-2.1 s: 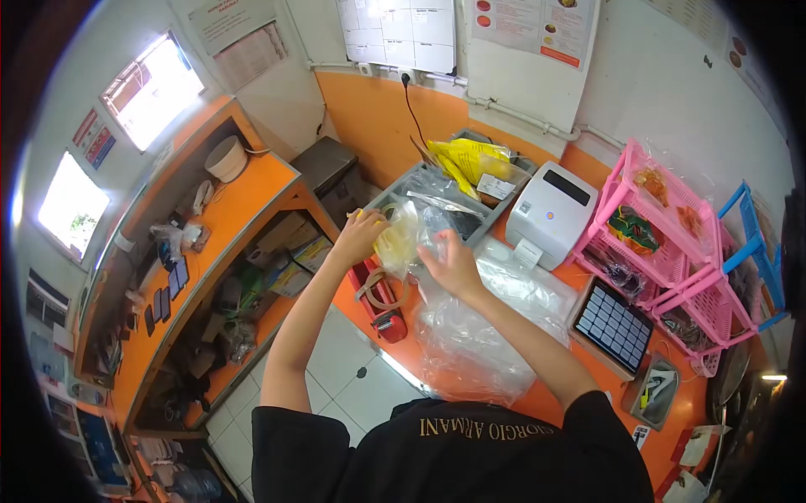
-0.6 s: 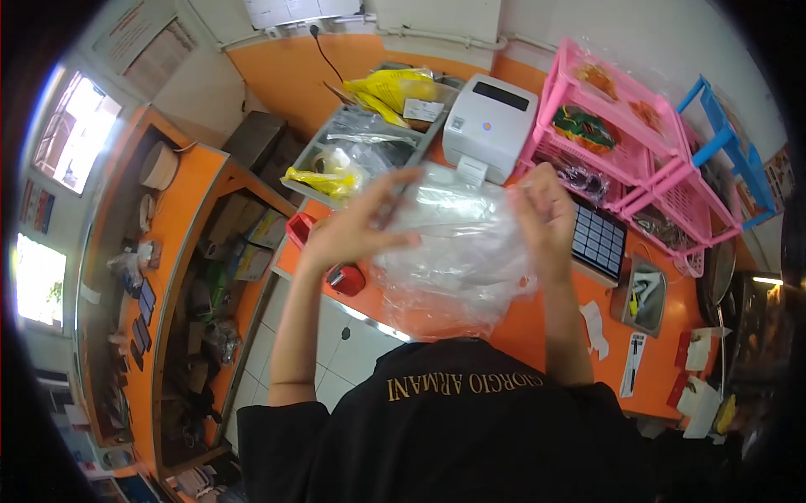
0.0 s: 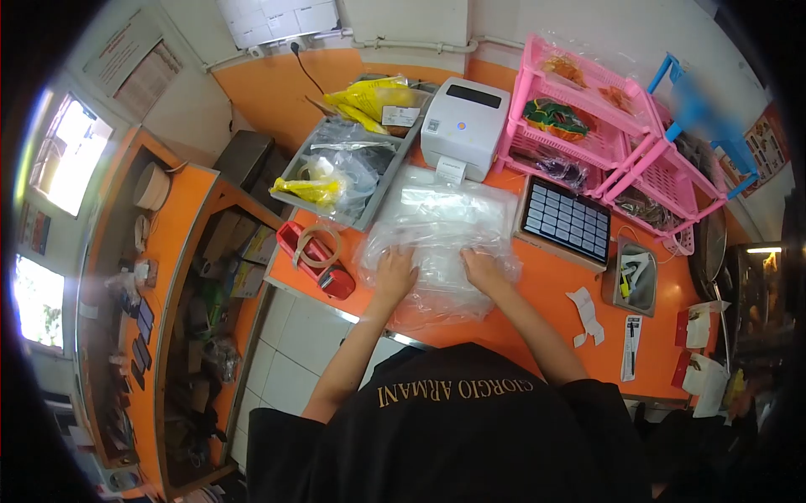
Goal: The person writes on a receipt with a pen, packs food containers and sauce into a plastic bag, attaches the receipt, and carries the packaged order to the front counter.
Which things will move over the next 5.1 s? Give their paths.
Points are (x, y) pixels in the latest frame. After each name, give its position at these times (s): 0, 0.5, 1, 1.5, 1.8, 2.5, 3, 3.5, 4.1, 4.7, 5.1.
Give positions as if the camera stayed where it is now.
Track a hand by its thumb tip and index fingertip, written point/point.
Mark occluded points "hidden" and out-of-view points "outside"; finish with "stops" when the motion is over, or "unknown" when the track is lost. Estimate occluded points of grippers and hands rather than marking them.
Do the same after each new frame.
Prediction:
clear plastic bag: (438, 267) (426, 261) (411, 244) (457, 266) stops
cream and red food box: (695, 327) (695, 327) (695, 327) (728, 383) (732, 388) (702, 378) (695, 381) (687, 376) (680, 373) (674, 365) (672, 368)
left hand: (419, 266)/(417, 242) (457, 257)/(461, 246) (423, 257)/(415, 229) (637, 319)/(639, 302) (679, 351)/(696, 330) (653, 368)/(668, 347) (679, 367)/(669, 341) (645, 376)/(667, 364) (648, 367)/(662, 366) (643, 368)/(660, 365) (601, 337)/(612, 324)
right hand: (464, 258)/(464, 253) (441, 250)/(452, 242) (657, 353)/(660, 350) (672, 382)/(675, 376) (682, 384)/(691, 373) (663, 391)/(677, 375) (676, 384)/(678, 373) (655, 392)/(671, 374) (658, 390)/(667, 375) (653, 382)/(668, 358) (659, 383)/(679, 351)

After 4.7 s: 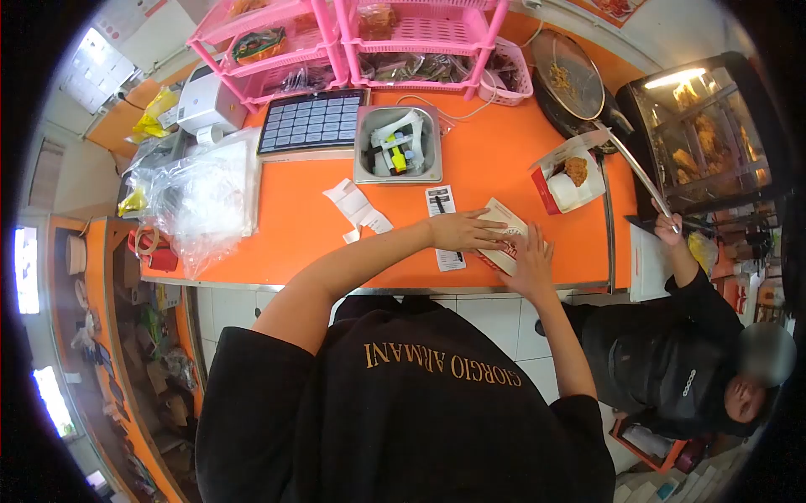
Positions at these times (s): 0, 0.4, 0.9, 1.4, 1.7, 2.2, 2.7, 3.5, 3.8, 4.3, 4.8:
cream and red food box: (506, 238) (504, 241) (165, 238) (194, 215) (200, 206) stops
cream and red food box: (570, 181) (570, 181) (570, 181) (570, 181) (570, 181) (570, 181) (546, 198) (524, 219) stops
left hand: (476, 251)/(504, 243) (320, 225)/(318, 206) (178, 212)/(167, 197) (172, 233)/(163, 200) (174, 238)/(166, 202) (173, 204)/(163, 189) (506, 173)/(515, 146) (495, 219)/(510, 192) (511, 202)/(513, 179) (514, 230)/(505, 187) (490, 240)/(525, 222)
right hand: (503, 268)/(513, 231) (501, 267)/(512, 216) (185, 249)/(150, 214) (206, 221)/(172, 202) (205, 223)/(177, 198) (462, 163)/(470, 160) (528, 232)/(532, 216) (547, 243)/(559, 221) (556, 235)/(560, 222) (537, 246)/(555, 223) (531, 254)/(531, 225)

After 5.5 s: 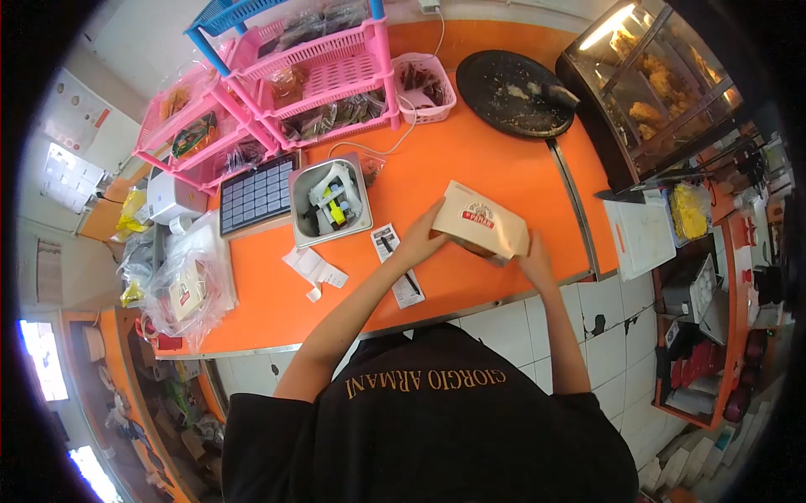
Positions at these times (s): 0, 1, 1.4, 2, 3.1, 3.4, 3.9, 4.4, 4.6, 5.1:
clear plastic bag: (186, 296) (186, 296) (186, 296) (186, 296) (186, 296) (186, 296) (186, 296) (186, 296) (190, 298) (199, 306)
cream and red food box: (481, 223) (479, 240) (475, 239) (470, 241) (469, 239) (470, 240) (467, 238) (478, 265) (343, 266) (156, 297)
left hand: (449, 225)/(442, 193) (463, 253)/(437, 203) (471, 245)/(444, 202) (464, 253)/(445, 207) (440, 255)/(462, 243) (443, 254)/(466, 241) (442, 262)/(461, 244) (251, 304)/(244, 296) (162, 307)/(155, 301) (168, 311)/(155, 287)
right hand: (513, 244)/(525, 223) (504, 261)/(525, 226) (505, 251)/(517, 224) (477, 273)/(512, 231) (490, 268)/(480, 249) (491, 268)/(481, 247) (476, 267)/(472, 231) (468, 287)/(470, 231) (351, 307)/(325, 235) (172, 309)/(138, 286)

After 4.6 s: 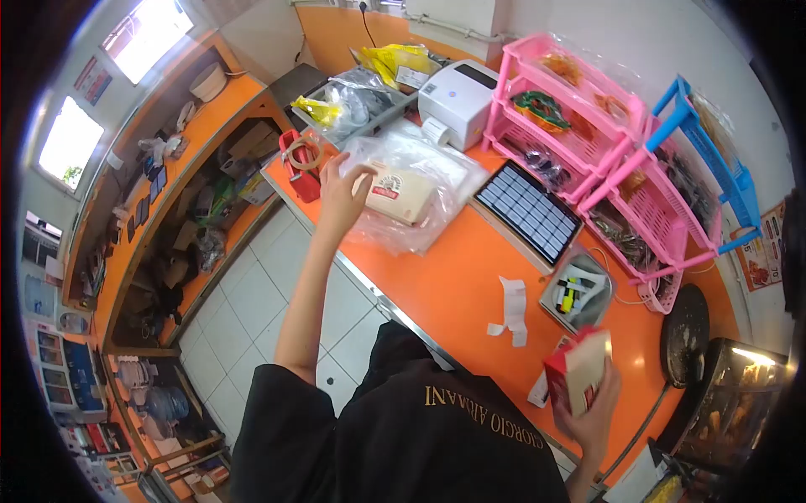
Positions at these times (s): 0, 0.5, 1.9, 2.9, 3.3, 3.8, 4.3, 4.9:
clear plastic bag: (393, 201) (377, 208) (379, 195) (379, 195) (379, 195) (384, 205) (393, 200) (403, 221)
cream and red food box: (581, 370) (368, 160) (385, 184) (379, 178) stops
printed order receipt: (544, 384) (544, 384) (544, 384) (555, 359) (509, 308) (372, 162) (346, 141) (333, 112)
left hand: (370, 178)/(369, 165) (347, 174)/(361, 142) (349, 184)/(366, 153) (513, 380)/(510, 385) (511, 311)/(523, 313) (335, 163)/(331, 140) (348, 149)/(354, 144) (394, 192)/(409, 184)
right hand: (560, 399)/(609, 353) (372, 190)/(370, 130) (380, 214)/(383, 179) (540, 381)/(538, 382) (507, 334)/(513, 323) (388, 165)/(405, 171) (365, 157)/(390, 165) (443, 188)/(458, 185)

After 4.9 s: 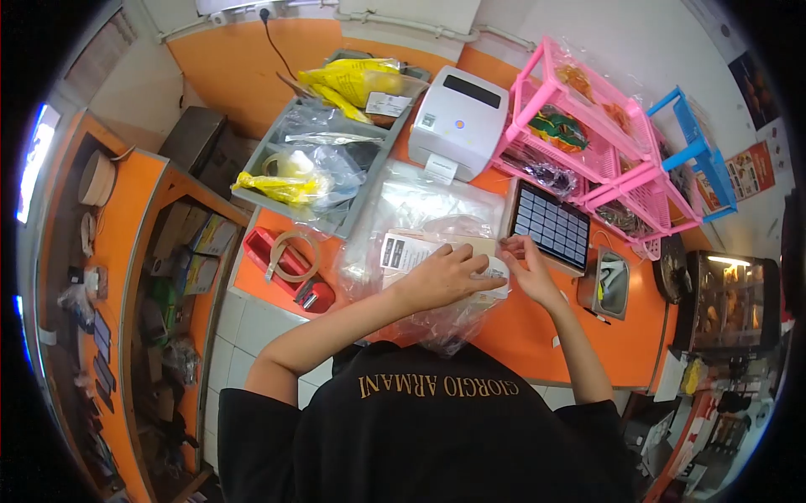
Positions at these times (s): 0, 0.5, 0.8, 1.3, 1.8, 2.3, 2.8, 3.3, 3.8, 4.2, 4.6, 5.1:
clear plastic bag: (443, 287) (445, 272) (428, 264) (421, 275) (416, 275) (417, 278) (418, 275) (406, 281) (412, 266) (412, 270) (419, 268) (421, 265)
printed order receipt: (435, 260) (450, 269) (452, 261) stops
left hand: (474, 290)/(491, 277) (489, 282)/(490, 271) (485, 273)/(488, 256) (448, 289)/(468, 271) (442, 252)/(444, 246) (426, 278)/(410, 259) (467, 286)/(444, 283) (365, 297)/(378, 215) (448, 295)/(457, 240) (448, 256)/(449, 239) (466, 254)/(465, 241) (427, 282)/(457, 245)
right hand: (500, 253)/(509, 242) (553, 255)/(548, 242) (454, 289)/(449, 276) (447, 247)/(445, 246) (462, 273)/(481, 205) (411, 300)/(423, 242) (412, 287)/(435, 225) (428, 274)/(432, 247) (446, 210)/(435, 225) (440, 305)/(464, 245) (454, 306)/(467, 254) (458, 301)/(464, 259)

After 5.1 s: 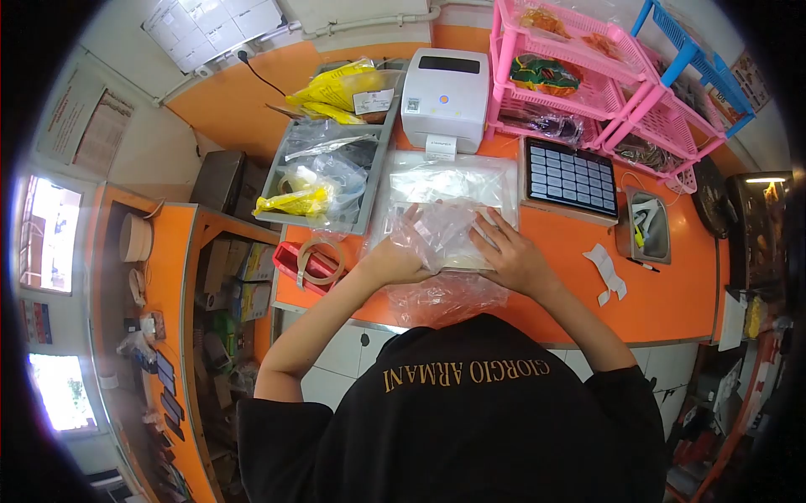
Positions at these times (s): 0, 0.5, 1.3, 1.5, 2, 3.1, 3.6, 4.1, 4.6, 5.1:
clear plastic bag: (443, 245) (440, 244) (437, 254) (437, 252) (440, 251) (428, 249) (424, 251) (422, 252) (434, 246) (443, 254)
left hand: (442, 259)/(460, 216) (440, 258)/(454, 214) (447, 276)/(453, 229) (448, 279)/(447, 230) (448, 247)/(446, 231) (405, 254)/(420, 226) (395, 253)/(415, 234) (412, 281)/(412, 236) (467, 273)/(454, 201) (465, 232)/(463, 200)
right hand: (480, 272)/(474, 229) (479, 271)/(475, 230) (473, 282)/(471, 235) (465, 286)/(471, 231) (431, 245)/(425, 209) (439, 228)/(439, 210) (438, 235)/(432, 215) (440, 239)/(433, 214) (429, 227)/(439, 215) (418, 300)/(411, 275)

